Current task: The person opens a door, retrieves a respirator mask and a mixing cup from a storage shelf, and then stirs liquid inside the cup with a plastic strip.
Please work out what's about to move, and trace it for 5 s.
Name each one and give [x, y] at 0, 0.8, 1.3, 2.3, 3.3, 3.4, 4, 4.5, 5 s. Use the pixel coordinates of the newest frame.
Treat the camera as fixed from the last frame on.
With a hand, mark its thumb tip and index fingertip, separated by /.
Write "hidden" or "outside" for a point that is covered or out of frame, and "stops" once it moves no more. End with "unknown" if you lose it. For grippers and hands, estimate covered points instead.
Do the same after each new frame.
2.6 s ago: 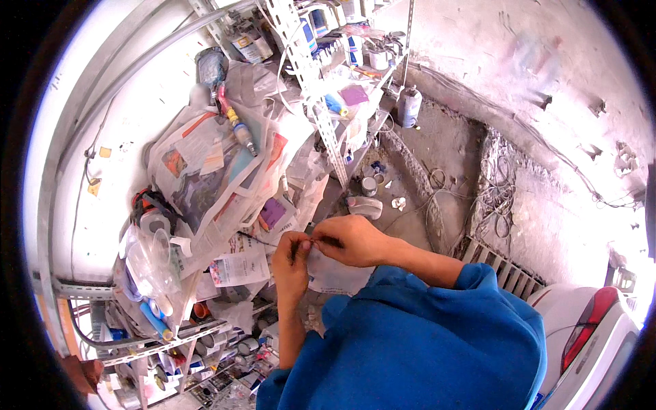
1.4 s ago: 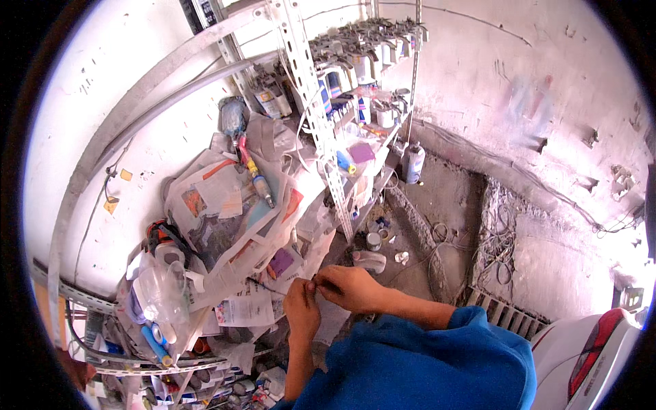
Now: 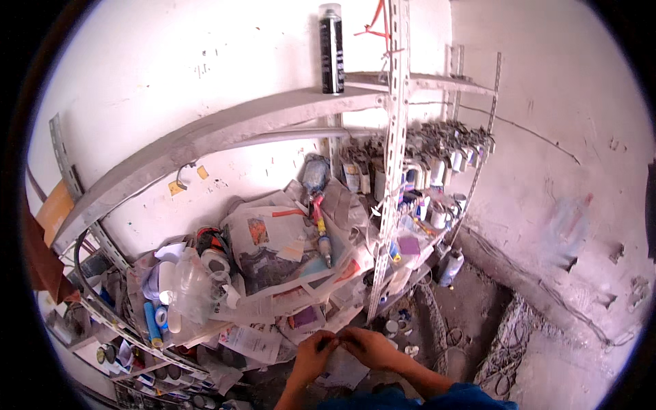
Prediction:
translucent plastic bag with blue label: [343, 370] [340, 368] [337, 372] [329, 355] [319, 393] [319, 399] outside [344, 393] [366, 383]
left hand: [337, 341]/[333, 338] [330, 337]/[328, 335] [320, 335]/[317, 341] [314, 330]/[314, 328] [301, 363]/[299, 357] [302, 370]/[299, 364] [283, 383]/[283, 381] [331, 366]/[329, 363] [347, 341]/[344, 349]
right hand: [345, 345]/[343, 339] [338, 346]/[336, 339] [327, 347]/[326, 344] [326, 336]/[324, 329] [308, 367]/[307, 358] [308, 376]/[307, 367] [294, 392]/[293, 384] [340, 366]/[342, 363] [356, 352]/[352, 345]

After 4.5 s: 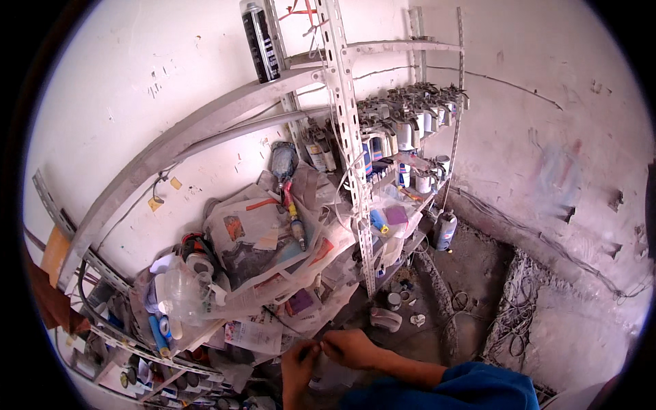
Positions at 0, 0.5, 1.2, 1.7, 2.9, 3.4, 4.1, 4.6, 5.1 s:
translucent plastic bag with blue label: [333, 374] [351, 363] [355, 353] [354, 352] [346, 351] [350, 345] [360, 349] [359, 350] [364, 357]
left hand: [316, 348]/[315, 345] [326, 321]/[326, 330] [338, 329]/[334, 325] [341, 330]/[337, 329] [334, 334]/[332, 329] [338, 324]/[338, 325] [343, 326]/[340, 324] [342, 322]/[340, 326] [341, 318]/[337, 329]
right hand: [324, 347]/[327, 344] [337, 332]/[333, 325] [343, 322]/[343, 318] [344, 329]/[343, 325] [343, 329]/[343, 325] [349, 329]/[346, 321] [353, 324]/[350, 317] [354, 325]/[352, 319] [350, 329]/[348, 323]

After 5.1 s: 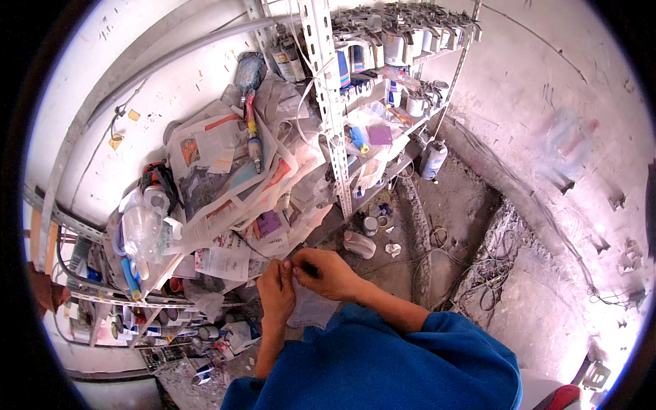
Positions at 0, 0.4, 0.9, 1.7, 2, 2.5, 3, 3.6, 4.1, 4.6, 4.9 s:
translucent plastic bag with blue label: [312, 306] [307, 305] [305, 299] [302, 303] [304, 300] [303, 304] [312, 304] [315, 307] [312, 306] [306, 304] [303, 295]
left hand: [287, 260]/[286, 270] [288, 268]/[290, 269] [283, 266]/[285, 268] [278, 271]/[282, 277] [279, 275]/[279, 277] [279, 273]/[280, 275] [288, 273]/[287, 276] [294, 283]/[287, 278] [290, 281]/[286, 276] [283, 272]/[285, 272] [285, 274]/[288, 276]
right hand: [297, 273]/[297, 265] [298, 272]/[302, 266] [296, 270]/[296, 265] [292, 277]/[292, 270] [292, 278]/[292, 272] [294, 283]/[296, 277] [302, 281]/[304, 276] [302, 283]/[303, 276] [300, 284]/[302, 277] [300, 281]/[301, 275] [299, 277]/[302, 271]

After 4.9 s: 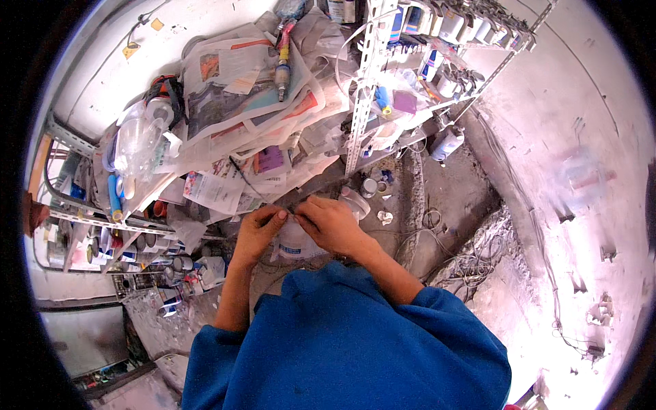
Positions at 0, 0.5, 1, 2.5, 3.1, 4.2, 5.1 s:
translucent plastic bag with blue label: [298, 241] [306, 239] [302, 239] [292, 233] [285, 235] [290, 253] [293, 244]
left hand: [284, 214]/[285, 217] [291, 209]/[290, 201] [296, 205]/[295, 198] [279, 206]/[278, 199] [276, 210]/[276, 203] [280, 216]/[279, 217] [281, 216]/[281, 211]
right hand: [299, 220]/[304, 215] [302, 206]/[304, 200] [305, 203]/[305, 195] [292, 207]/[289, 196] [289, 210]/[287, 201] [289, 216]/[287, 211] [291, 214]/[291, 209]

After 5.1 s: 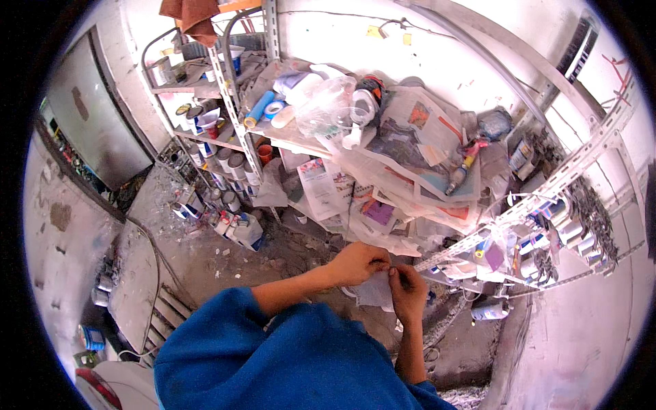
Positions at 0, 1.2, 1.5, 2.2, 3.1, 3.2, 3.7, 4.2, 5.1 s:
left hand: [386, 268]/[385, 263] [389, 265]/[385, 263] [392, 259]/[389, 258] [402, 260]/[398, 257] [382, 264]/[378, 262] [383, 264]/[381, 260] [385, 268]/[381, 265] [381, 268]/[378, 265] [380, 271]/[379, 269]

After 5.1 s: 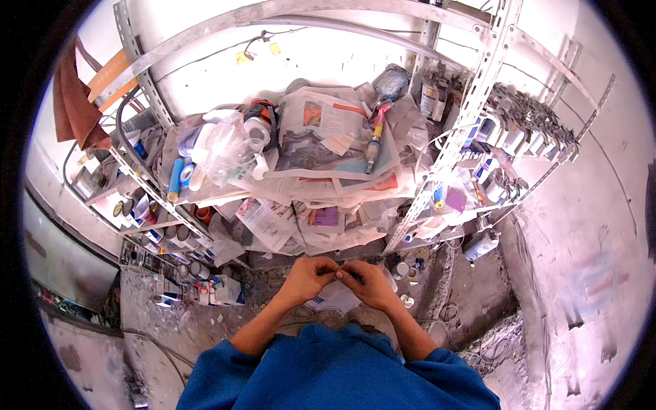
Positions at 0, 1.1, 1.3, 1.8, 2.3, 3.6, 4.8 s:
left hand: [338, 275]/[337, 273] [332, 277]/[329, 278] [333, 277]/[331, 277] [331, 277]/[329, 274] [330, 279]/[327, 274] [323, 279]/[321, 277] [318, 280]/[315, 277]
right hand: [340, 275]/[344, 272] [338, 278]/[340, 278] [340, 278]/[341, 277] [339, 278]/[340, 273] [337, 276]/[338, 273] [331, 281]/[333, 276] [326, 282]/[325, 276]

